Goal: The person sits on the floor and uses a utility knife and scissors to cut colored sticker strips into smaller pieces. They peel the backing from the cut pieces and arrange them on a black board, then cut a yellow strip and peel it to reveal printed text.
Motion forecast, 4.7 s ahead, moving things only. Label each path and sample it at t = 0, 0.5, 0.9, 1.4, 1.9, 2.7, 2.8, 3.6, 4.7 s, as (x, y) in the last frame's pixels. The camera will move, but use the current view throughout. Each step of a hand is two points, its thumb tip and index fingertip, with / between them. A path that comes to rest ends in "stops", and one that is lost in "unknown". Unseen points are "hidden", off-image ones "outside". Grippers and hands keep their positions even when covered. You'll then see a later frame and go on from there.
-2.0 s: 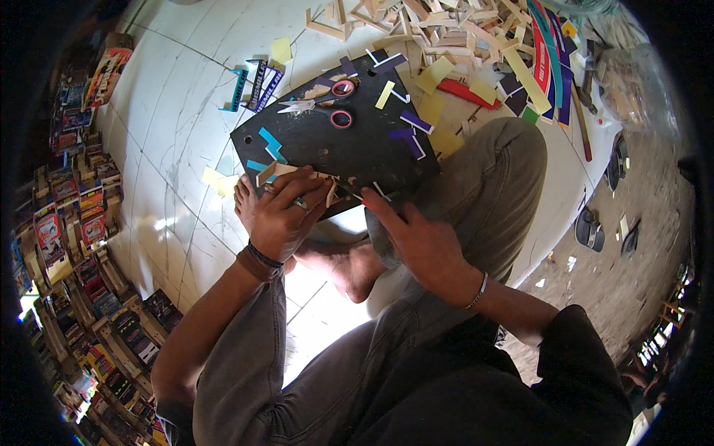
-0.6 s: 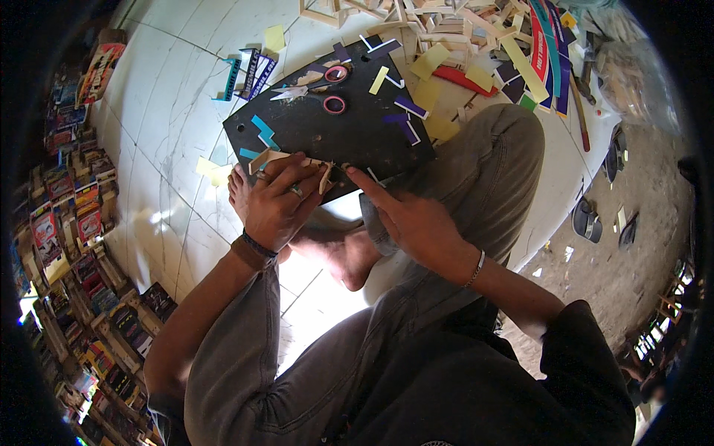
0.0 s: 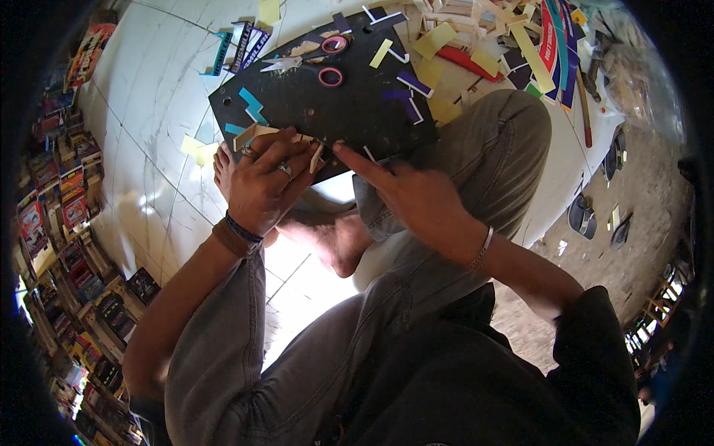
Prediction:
U-shaped wooden piece: (281, 134) (267, 139) (257, 169) (281, 202) (281, 178) (303, 168) (304, 169) (335, 178) (336, 172)
red utility knife: (339, 149) (371, 167) (374, 120) (310, 93) (354, 167) (336, 106) (336, 106) (334, 114) (352, 175)
left hand: (303, 173)/(313, 154) (300, 159)/(295, 142) (197, 151)/(233, 125) (212, 161)/(268, 143) (199, 148)/(252, 132) (295, 253)/(292, 230) (300, 252)/(299, 227) (304, 171)/(303, 155) (305, 170)/(304, 158)
right hand: (385, 189)/(346, 148) (394, 205)/(380, 156) (354, 178)/(384, 95) (274, 147)/(288, 152) (330, 189)/(325, 187) (321, 139)/(314, 125) (322, 140)/(315, 128) (348, 143)/(351, 118) (381, 210)/(357, 158)

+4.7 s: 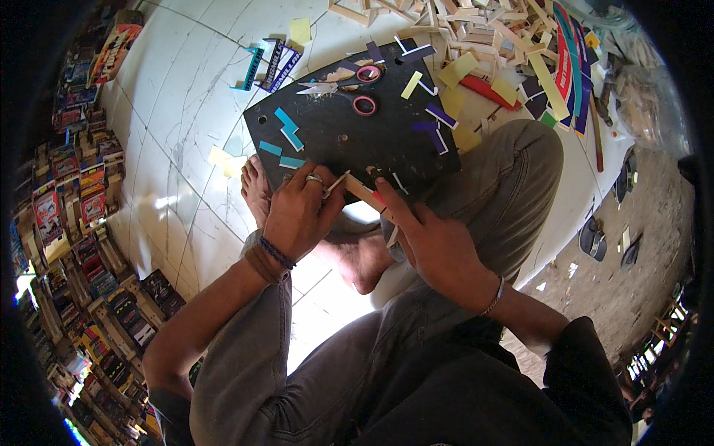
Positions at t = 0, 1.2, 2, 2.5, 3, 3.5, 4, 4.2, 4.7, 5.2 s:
U-shaped wooden piece: (364, 194) (369, 194) (361, 192) (365, 192) (359, 193) (356, 190) (357, 192) (357, 192) (350, 193) (333, 222)
red utility knife: (379, 198) (375, 182) (374, 195) (377, 190) (387, 196) (373, 193) (368, 191) (369, 190) (391, 173) (429, 149)
left hand: (335, 190)/(334, 179) (337, 186)/(334, 175) (334, 187)/(333, 176) (335, 186)/(334, 175) (329, 182)/(325, 173) (329, 185)/(328, 177) (332, 182)/(327, 178) (329, 181)/(323, 177) (327, 177)/(320, 165) (302, 228)/(313, 202)
right hand: (405, 232)/(385, 183) (406, 218)/(377, 175) (395, 225)/(385, 181) (394, 214)/(398, 199) (402, 219)/(408, 201) (384, 218)/(393, 197) (387, 215)/(389, 198) (389, 214)/(390, 197) (390, 198)/(400, 182) (381, 223)/(372, 159)

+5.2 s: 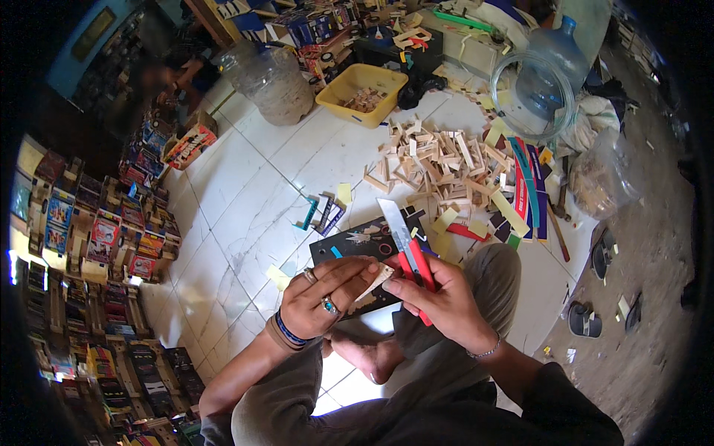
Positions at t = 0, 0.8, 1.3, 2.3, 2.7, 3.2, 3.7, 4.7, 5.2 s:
U-shaped wooden piece: (374, 283) (339, 284) (286, 277) (295, 287) (297, 288) (295, 297) (311, 294) (341, 272) (370, 289)
red utility knife: (409, 256) (419, 254) (379, 279) (367, 293) (398, 260) (371, 301) (380, 287) (382, 274) (394, 269)
left hand: (359, 289)/(370, 268) (350, 293)/(348, 271) (318, 284)/(303, 276) (321, 295)/(302, 298) (319, 298)/(301, 308) (321, 302)/(298, 311) (323, 309)/(309, 313) (317, 287)/(300, 264) (343, 294)/(345, 284)
right hand: (392, 283)/(389, 263) (383, 277)/(373, 262) (367, 286)/(357, 241) (357, 308)/(346, 262) (391, 260)/(383, 239) (360, 315)/(349, 270) (379, 288)/(372, 257) (378, 280)/(379, 271) (418, 271)/(413, 271)

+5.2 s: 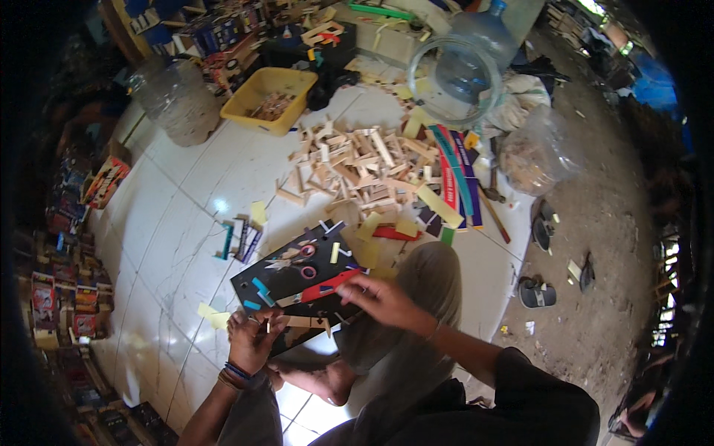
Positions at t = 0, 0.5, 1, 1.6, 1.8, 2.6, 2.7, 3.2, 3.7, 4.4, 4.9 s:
U-shaped wooden piece: (301, 322) (294, 317) (290, 319) stops
scissors with pink and black handles: (295, 262) (295, 262) (295, 262) (295, 262) (295, 262) (295, 262) (295, 262) (303, 259) (307, 265) (315, 357) (318, 363)
yellow BISMILLAH sticker strip: hidden hidden (482, 194) (470, 185) (477, 179) (223, 296) (227, 304) (227, 308) (194, 312) (248, 342) (264, 351)
left hand: (276, 327)/(276, 316) (279, 326)/(264, 316) (288, 329)/(270, 313) (286, 337)/(273, 315) (292, 342)/(276, 320) (226, 301)/(229, 287) (226, 309)/(224, 290) (230, 319)/(213, 285) (197, 334)/(184, 307) (248, 351)/(241, 317) (271, 358)/(266, 333)
right hand: (348, 290)/(344, 288) (477, 198)/(482, 200) (479, 193)/(485, 195) (459, 181)/(464, 186) (473, 168)/(481, 176) (321, 302)/(318, 293) (342, 270)/(341, 263) (319, 265)/(315, 247) (324, 267)/(318, 270) (337, 376)/(319, 352) (327, 375)/(322, 360)

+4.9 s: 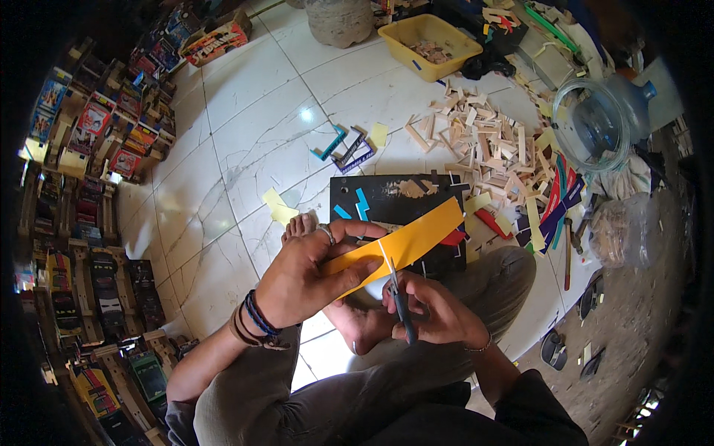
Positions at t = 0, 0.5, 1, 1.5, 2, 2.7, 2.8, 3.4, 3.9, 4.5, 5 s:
scissors with pink and black handles: (400, 301) (406, 301) (408, 304) (409, 304) (408, 302) (406, 295) (406, 295) (404, 298) (405, 298) (419, 257) (404, 247)
yellow BISMILLAH sticker strip: (363, 262) (365, 263) (363, 266) (362, 265) (361, 265) (362, 266) (362, 267) (364, 276) (366, 277) (349, 244) (347, 246)
left hand: (368, 272)/(375, 245) (371, 274)/(372, 230) (372, 275)/(374, 230) (379, 276)/(380, 231) (378, 274)/(381, 230) (375, 275)/(376, 231) (378, 275)/(378, 231) (377, 284)/(380, 237) (383, 285)/(388, 242) (332, 209)/(335, 189) (319, 203)/(323, 191)
right hand: (395, 318)/(391, 301) (401, 337)/(398, 309) (405, 337)/(402, 310) (407, 337)/(403, 312) (405, 337)/(406, 315) (401, 333)/(404, 317) (400, 333)/(404, 318) (400, 331)/(402, 318) (403, 324)/(400, 311) (386, 283)/(401, 247) (377, 272)/(389, 241)

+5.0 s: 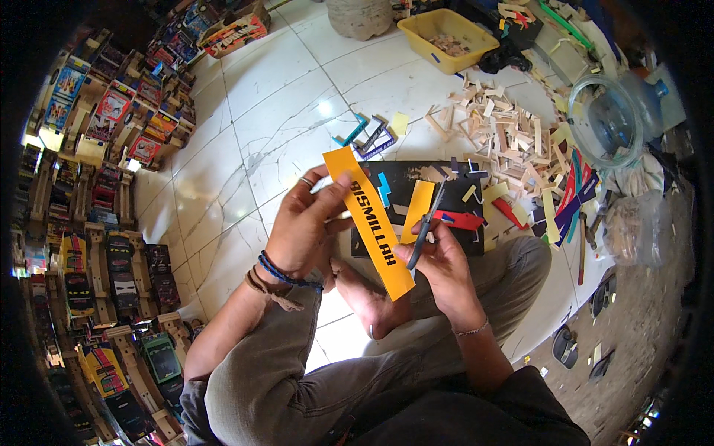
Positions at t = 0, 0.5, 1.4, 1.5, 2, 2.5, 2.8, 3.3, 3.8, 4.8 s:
scissors with pink and black handles: (425, 226) (435, 222) (461, 205) (460, 205) (464, 194) (455, 197) (459, 201) (469, 209) stops
yellow BISMILLAH sticker strip: (370, 224) (378, 211) (379, 219) (379, 220) (380, 221) (382, 236) (389, 263) (374, 269) (369, 265) (352, 275)
left hand: (345, 180)/(348, 171) (377, 210)/(377, 186) (368, 208)/(378, 193) (367, 208)/(378, 194) (370, 202)/(383, 197) (375, 218)/(385, 220) (387, 244)/(392, 235) (385, 237)/(388, 222) (383, 243)/(390, 224) (379, 245)/(382, 215)
right hand: (398, 250)/(411, 221) (415, 240)/(429, 219) (461, 222)/(470, 216) (461, 224)/(469, 218) (463, 213)/(467, 208) (454, 190)/(451, 193) (428, 199)/(416, 194) (410, 239)/(402, 233) (405, 243)/(397, 231) (404, 250)/(402, 234)

